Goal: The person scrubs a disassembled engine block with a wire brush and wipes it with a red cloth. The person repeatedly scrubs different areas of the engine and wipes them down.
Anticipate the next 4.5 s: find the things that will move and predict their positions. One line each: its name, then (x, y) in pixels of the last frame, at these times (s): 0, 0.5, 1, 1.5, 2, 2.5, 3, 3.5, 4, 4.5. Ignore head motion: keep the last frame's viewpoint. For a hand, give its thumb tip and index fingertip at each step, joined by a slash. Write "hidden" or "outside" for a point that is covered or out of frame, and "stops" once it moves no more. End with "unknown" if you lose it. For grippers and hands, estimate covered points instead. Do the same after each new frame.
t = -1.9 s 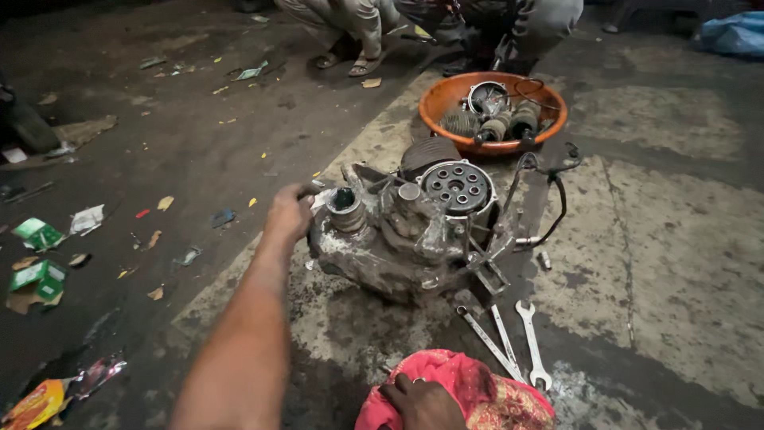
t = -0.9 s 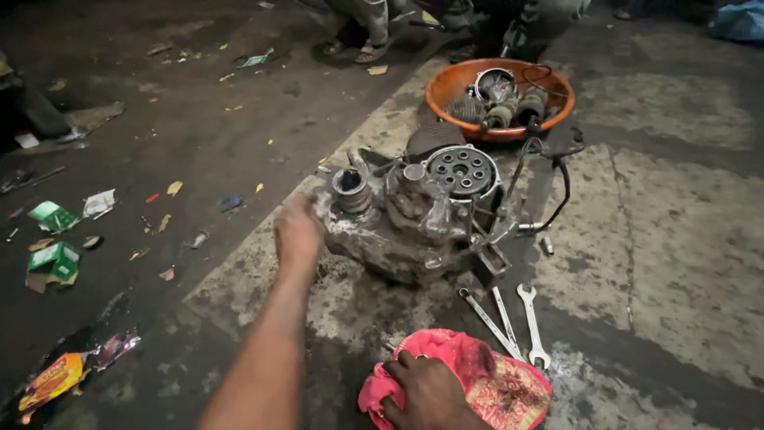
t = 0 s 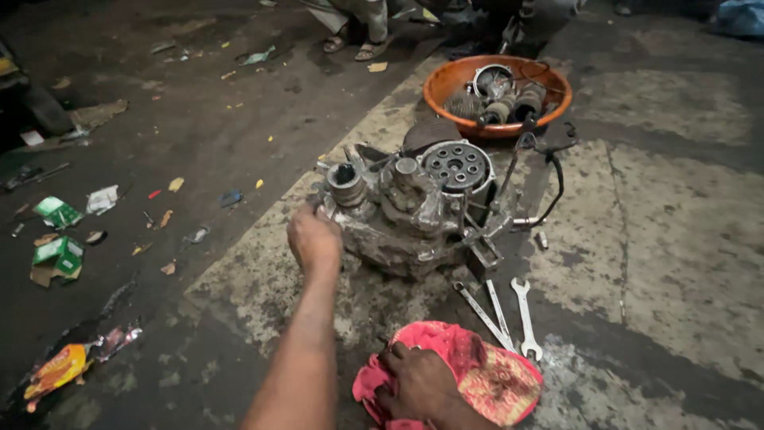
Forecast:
small metal scraper brush: (327, 211) (322, 216) (367, 240) (413, 276) (405, 266) (404, 261) (395, 262) (408, 276) (397, 272) (415, 279)
red cloth: (450, 371) (440, 375) (443, 379) (449, 404) stops
left hand: (321, 209)/(317, 205) (322, 223)/(316, 223) (359, 243)/(364, 232) (403, 285)/(404, 282) (337, 264)/(322, 232) (332, 267)/(322, 228) (332, 270)/(320, 227) (335, 263)/(317, 229) (324, 261)/(316, 229) (327, 259)/(319, 230)
right hand: (380, 394)/(387, 362) (378, 403)/(381, 359) (382, 410)/(387, 376) (407, 298)/(405, 283) (419, 276)/(415, 256) (412, 282)/(413, 265) (406, 276)/(405, 257) (415, 289)/(413, 279) (409, 290)/(410, 275) (418, 290)/(422, 280)

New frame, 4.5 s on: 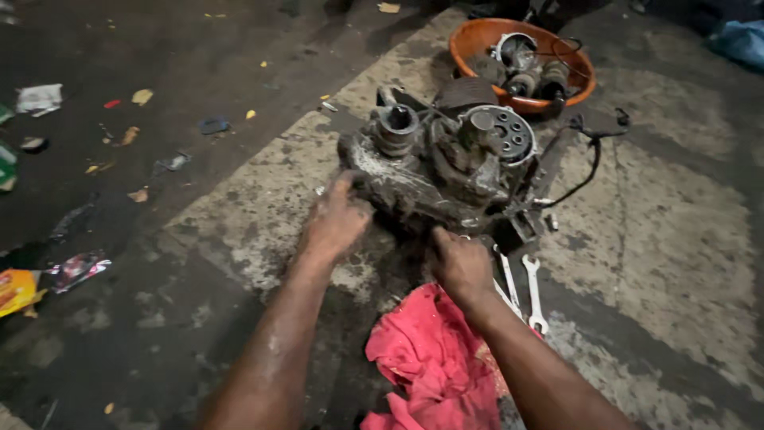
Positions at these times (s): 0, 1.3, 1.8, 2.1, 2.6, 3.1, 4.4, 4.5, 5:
small metal scraper brush: (432, 238) (467, 242) (470, 239) (459, 249) (459, 244) (450, 248) (496, 221) stops
left hand: (361, 203)/(351, 171) (366, 206)/(364, 180) (366, 211)/(365, 182) (368, 213)/(369, 184) (368, 214)/(374, 189) (369, 216)/(370, 185) (373, 218)/(379, 190) stops
right hand: (434, 249)/(439, 240) (467, 243)/(474, 232) (475, 259)/(471, 235) (467, 265)/(464, 244) (463, 258)/(470, 261) (456, 256)/(457, 250) (486, 225)/(497, 222) (486, 225)/(501, 221) (485, 222)/(494, 210)

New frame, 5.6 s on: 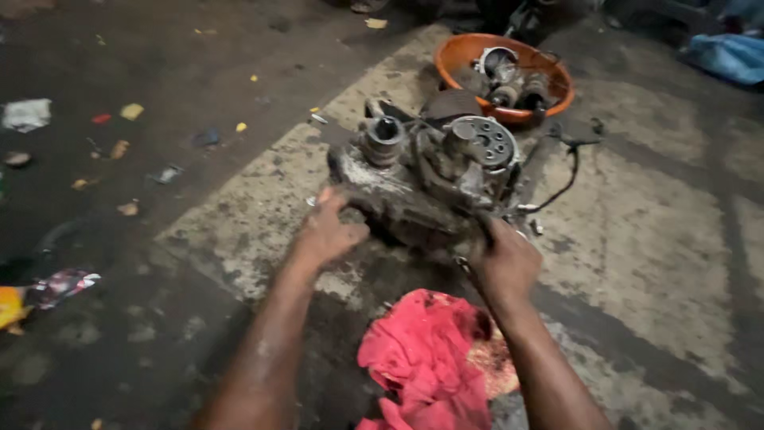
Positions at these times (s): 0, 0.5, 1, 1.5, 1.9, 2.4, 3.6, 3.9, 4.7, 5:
small metal scraper brush: (481, 228) (469, 221) (400, 192) (389, 192) (390, 200) (383, 193) (315, 177) hidden hidden hidden
red cloth: (429, 360) (429, 360) (429, 360) (429, 360) (429, 360) (429, 360) (429, 360) (451, 319) (459, 327) (455, 328)
left hand: (364, 229)/(356, 194) (357, 229)/(361, 199) (356, 218)/(321, 161) (353, 222)/(327, 165) (351, 216)/(326, 164) (354, 212)/(330, 165) (317, 182)/(315, 171) (309, 155)/(312, 145) (329, 174)/(338, 165) (362, 186)/(356, 186)
right hand: (475, 227)/(477, 212) (458, 214)/(470, 208) (394, 190)/(404, 184) (385, 196)/(390, 190) (387, 210)/(391, 192) (380, 204)/(385, 190) (376, 310)/(392, 285) (381, 343)/(384, 326) (382, 340)/(386, 332) (381, 343)/(383, 325)

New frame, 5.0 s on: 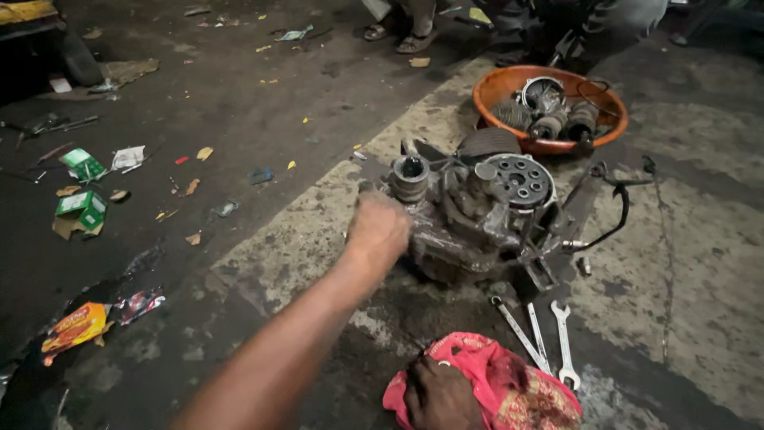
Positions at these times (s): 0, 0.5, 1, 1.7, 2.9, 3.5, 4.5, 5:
small metal scraper brush: hidden (434, 321) (478, 253) (458, 245) (515, 286) (501, 279) (534, 273) (513, 265)
red cloth: (483, 383) (458, 415) stops
left hand: (394, 227)/(389, 227) (438, 301)/(429, 290) (402, 249)/(395, 236) (407, 250)/(400, 237) (413, 253)/(403, 236) (413, 249)/(403, 232) (414, 249)/(408, 231) (414, 248)/(414, 230)
right hand: (411, 389)/(413, 369) (413, 369)/(411, 363) (468, 261)/(485, 245) (447, 247)/(458, 248) (501, 279)/(505, 272) (494, 284)/(505, 276) (527, 283)/(534, 256) (525, 286)/(521, 264)

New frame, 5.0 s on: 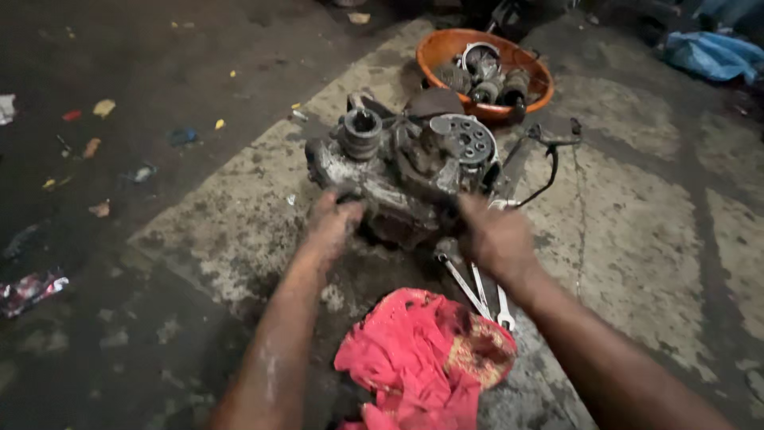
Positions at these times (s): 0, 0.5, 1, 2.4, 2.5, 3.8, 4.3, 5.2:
small metal scraper brush: (456, 215) (427, 219) (455, 221) (474, 244) (478, 238) (443, 224) (459, 183) (399, 125)
left hand: (362, 202)/(361, 185) (356, 206)/(357, 188) (362, 206)/(360, 191) (413, 225)/(405, 222) (393, 207)/(379, 200) (369, 186)/(364, 192) (376, 194)/(371, 190) (389, 211)/(383, 212)
right hand: (466, 233)/(463, 214) (429, 227)/(430, 209) (452, 235)/(457, 212) (472, 253)/(473, 239) (474, 244)/(483, 233) (455, 245)/(450, 243) (461, 195)/(464, 168) (416, 119)/(423, 115)

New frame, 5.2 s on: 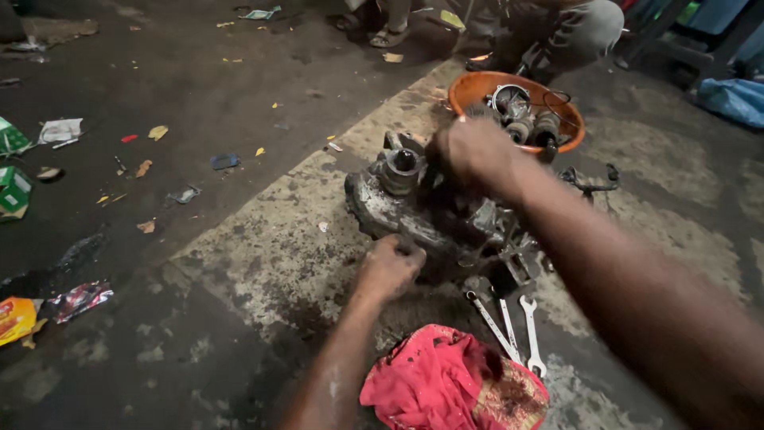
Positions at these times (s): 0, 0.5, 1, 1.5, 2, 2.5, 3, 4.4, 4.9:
small metal scraper brush: (434, 171) hidden hidden hidden hidden (452, 244) (469, 229) (485, 212) (490, 220)
left hand: (421, 254)/(414, 254) (417, 248)/(408, 243) (417, 242)/(400, 238) (420, 249)/(398, 240) (417, 250)/(393, 235) (409, 240)/(383, 226) (420, 252)/(380, 215) (449, 293)/(408, 224) (447, 293)/(412, 229)
right hand: (452, 166)/(459, 162) (439, 170)/(440, 161) (441, 172)/(449, 167) (433, 192)/(442, 195) (433, 188)/(450, 190) (462, 276)/(461, 252) (487, 257)/(474, 216) (515, 231)/(478, 193) (508, 239)/(480, 192)

